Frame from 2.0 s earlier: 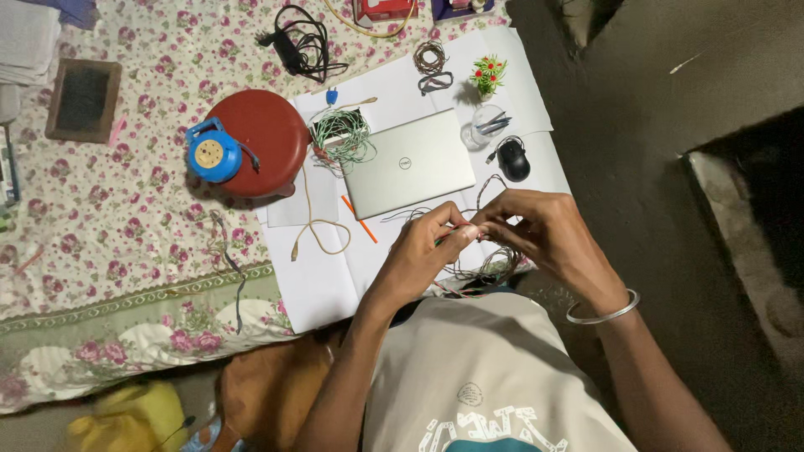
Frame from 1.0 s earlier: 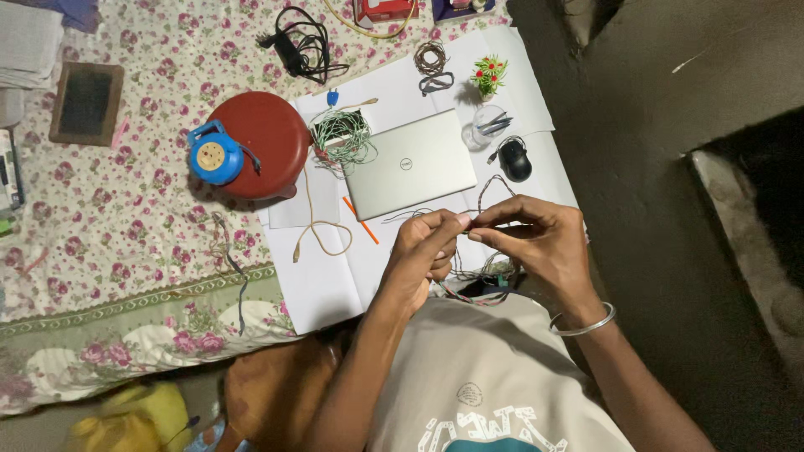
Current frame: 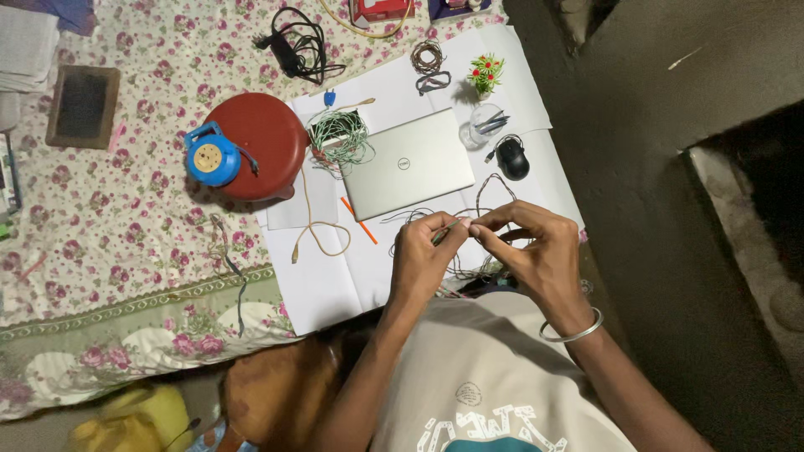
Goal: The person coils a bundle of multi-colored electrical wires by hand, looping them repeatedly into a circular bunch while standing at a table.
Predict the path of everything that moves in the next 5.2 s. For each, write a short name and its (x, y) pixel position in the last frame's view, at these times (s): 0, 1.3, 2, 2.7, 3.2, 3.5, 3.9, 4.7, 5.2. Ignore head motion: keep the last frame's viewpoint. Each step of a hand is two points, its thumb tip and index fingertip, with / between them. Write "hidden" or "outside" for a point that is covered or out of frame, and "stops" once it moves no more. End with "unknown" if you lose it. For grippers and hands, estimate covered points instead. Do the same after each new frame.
multi-colored twisted wire bundle: (481, 247) (479, 227) (477, 210) (481, 186) (483, 189) (476, 202) (479, 200) (482, 180) (505, 173)
left hand: (467, 219)/(467, 233) (463, 211)/(452, 241) (456, 193)/(470, 198) (454, 155)/(461, 158) (457, 161)/(468, 170) (464, 168)/(465, 179) (484, 179)/(487, 163) (451, 148)/(456, 164) (457, 156)/(481, 145)
right hand: (477, 228)/(482, 219) (507, 184)/(504, 179) (510, 162)/(506, 197) (513, 174)/(562, 113) (531, 154)/(509, 159) (511, 163)/(508, 125) (484, 162)/(486, 155) (522, 152)/(521, 128) (521, 141)/(530, 149)

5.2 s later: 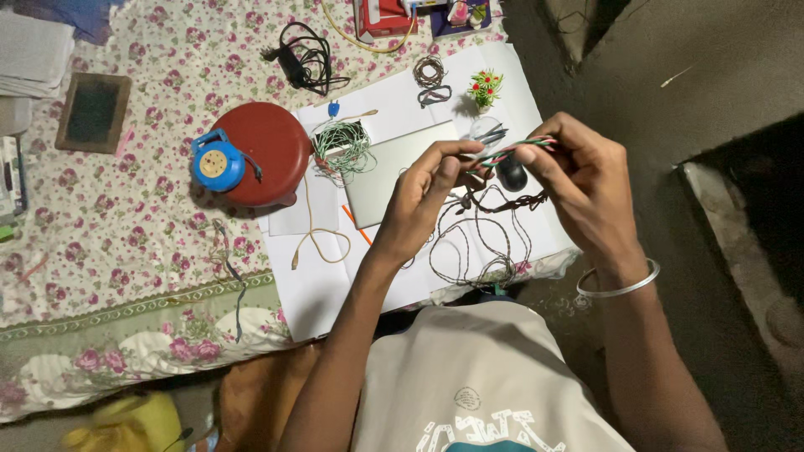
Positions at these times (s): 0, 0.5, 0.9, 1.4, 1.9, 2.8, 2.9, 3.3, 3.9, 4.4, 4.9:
multi-colored twisted wire bundle: (502, 180) (502, 164) (470, 156) (488, 193) (492, 172) (500, 180) (500, 178) (505, 140) (471, 121) (502, 141) (484, 120)
left hand: (456, 163)/(480, 153) (467, 173)/(477, 173) (437, 129)/(451, 145) (459, 162)/(470, 148) (471, 185)/(469, 178) (487, 174)/(472, 137) (493, 178)/(466, 123) (468, 145)/(478, 136) (439, 112)/(427, 82) (504, 132)/(484, 81) (430, 87)/(449, 113)
right hand: (518, 149)/(526, 158) (546, 132)/(529, 151) (507, 158)/(496, 136) (506, 156)/(512, 184) (536, 130)/(529, 165) (501, 155)/(491, 140) (498, 142)/(494, 146) (542, 74)/(532, 98) (519, 104)/(502, 81) (516, 78)/(517, 103) (524, 78)/(498, 97)

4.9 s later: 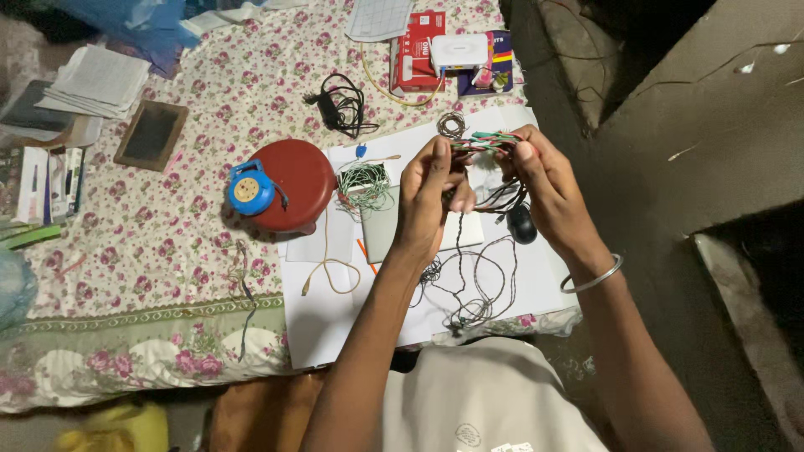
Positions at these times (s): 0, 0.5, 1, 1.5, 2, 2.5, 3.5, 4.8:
multi-colored twisted wire bundle: (489, 176) (490, 199) (482, 186) (475, 199) (476, 196) (468, 197) (475, 209) (467, 228)
left hand: (446, 146)/(460, 168) (478, 153)/(469, 151) (453, 170)/(464, 179) (458, 157)/(465, 183) (466, 184)/(469, 184) (424, 176)/(444, 192) (457, 183)/(467, 187) (493, 198)/(457, 179)
right hand: (521, 145)/(501, 159) (488, 172)/(503, 173) (520, 148)/(515, 171) (501, 171)/(482, 159) (500, 151)/(507, 186) (508, 177)/(492, 203) (492, 172)/(489, 198) (470, 223)/(470, 222)

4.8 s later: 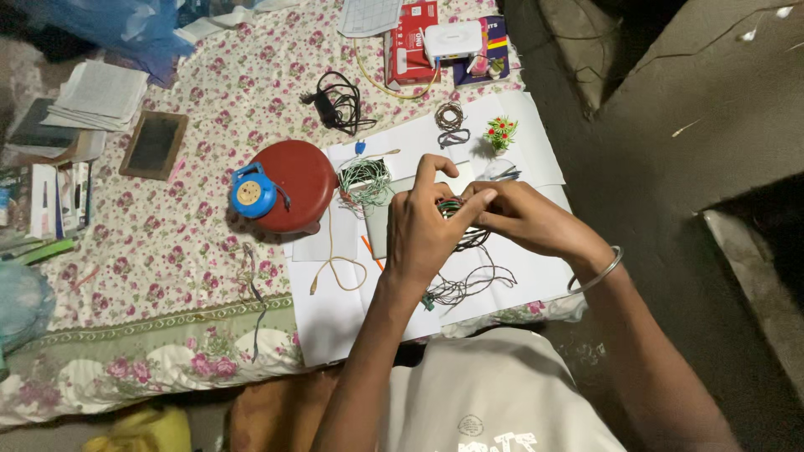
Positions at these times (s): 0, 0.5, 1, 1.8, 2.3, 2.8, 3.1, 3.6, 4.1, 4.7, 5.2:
multi-colored twisted wire bundle: (465, 223) (464, 207) (452, 213) (476, 211) (457, 227) (470, 224) (475, 206) (463, 205) (470, 240) (476, 222) (455, 231)
left hand: (489, 193)/(451, 175) (459, 208)/(459, 206) (407, 177)/(428, 215) (451, 198)/(461, 213) (423, 182)/(426, 221) (452, 187)/(448, 178) (447, 199)/(459, 211) (415, 178)/(445, 198) (455, 184)/(454, 197) (467, 213)/(471, 205) (417, 183)/(436, 220)
right hand: (468, 218)/(468, 217) (481, 188)/(481, 200) (474, 219)/(458, 208) (491, 182)/(492, 207) (472, 222)/(455, 205) (479, 189)/(487, 215) (505, 174)/(499, 201) (504, 183)/(492, 210) (463, 233)/(452, 214) (483, 199)/(480, 207) (466, 230)/(457, 235)

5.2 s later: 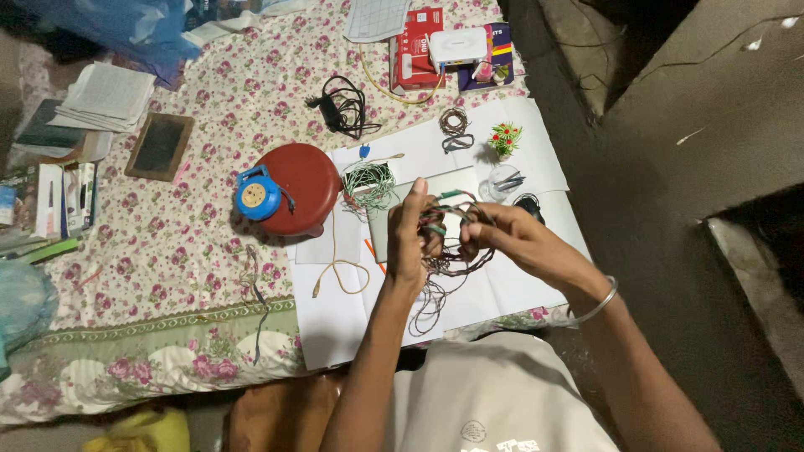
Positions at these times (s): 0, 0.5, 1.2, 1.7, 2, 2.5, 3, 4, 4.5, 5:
multi-colored twisted wire bundle: (457, 234) (466, 261) (472, 215) (454, 220) (455, 236) (470, 223) (462, 207) (467, 240) (473, 203) (456, 231)
left hand: (420, 187)/(438, 223) (478, 205)/(454, 197) (448, 208)/(460, 218) (412, 182)/(428, 209) (430, 174)/(437, 210) (441, 192)/(444, 177) (449, 196)/(448, 195) (449, 189)/(461, 192) (450, 194)/(462, 203) (406, 177)/(442, 208)
right hand: (468, 233)/(459, 238) (466, 248)/(459, 248) (480, 193)/(481, 203) (476, 210)/(457, 214) (473, 231)/(453, 197) (469, 198)/(477, 225) (503, 176)/(492, 202) (473, 202)/(466, 230) (524, 162)/(515, 196) (515, 193)/(477, 191)

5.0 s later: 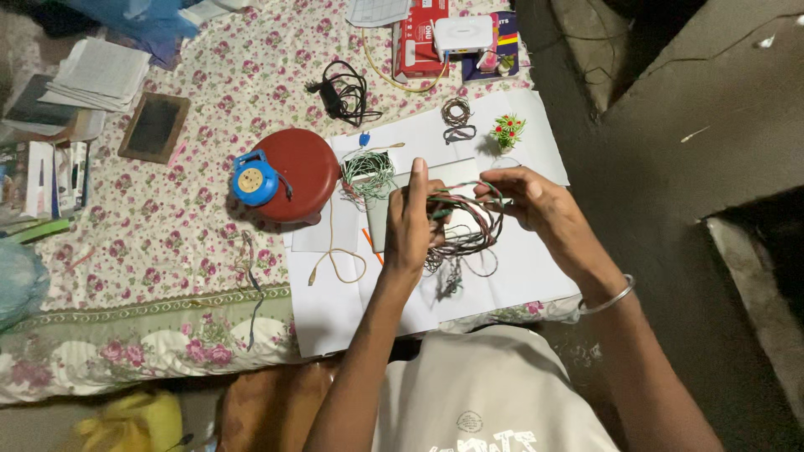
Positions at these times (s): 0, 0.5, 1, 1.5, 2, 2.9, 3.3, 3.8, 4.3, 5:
multi-colored twisted wire bundle: (464, 222) (470, 261) (477, 236) (480, 206) (467, 225) (483, 193) (475, 207) (485, 232) (481, 235) (473, 203)
left hand: (414, 165)/(449, 198) (502, 185)/(447, 199) (459, 170)/(459, 183) (464, 208)/(465, 210) (439, 172)/(450, 203) (461, 200)/(465, 195) (454, 188)/(452, 205) (490, 213)/(465, 215) (487, 215)/(477, 212) (439, 177)/(456, 197)
right hand: (528, 185)/(486, 181) (463, 233)/(478, 237) (464, 227)/(468, 219) (496, 177)/(495, 199) (512, 197)/(475, 185) (518, 165)/(512, 190) (501, 216)/(486, 198) (498, 274)/(473, 201) (489, 210)/(483, 232) (527, 169)/(507, 203)

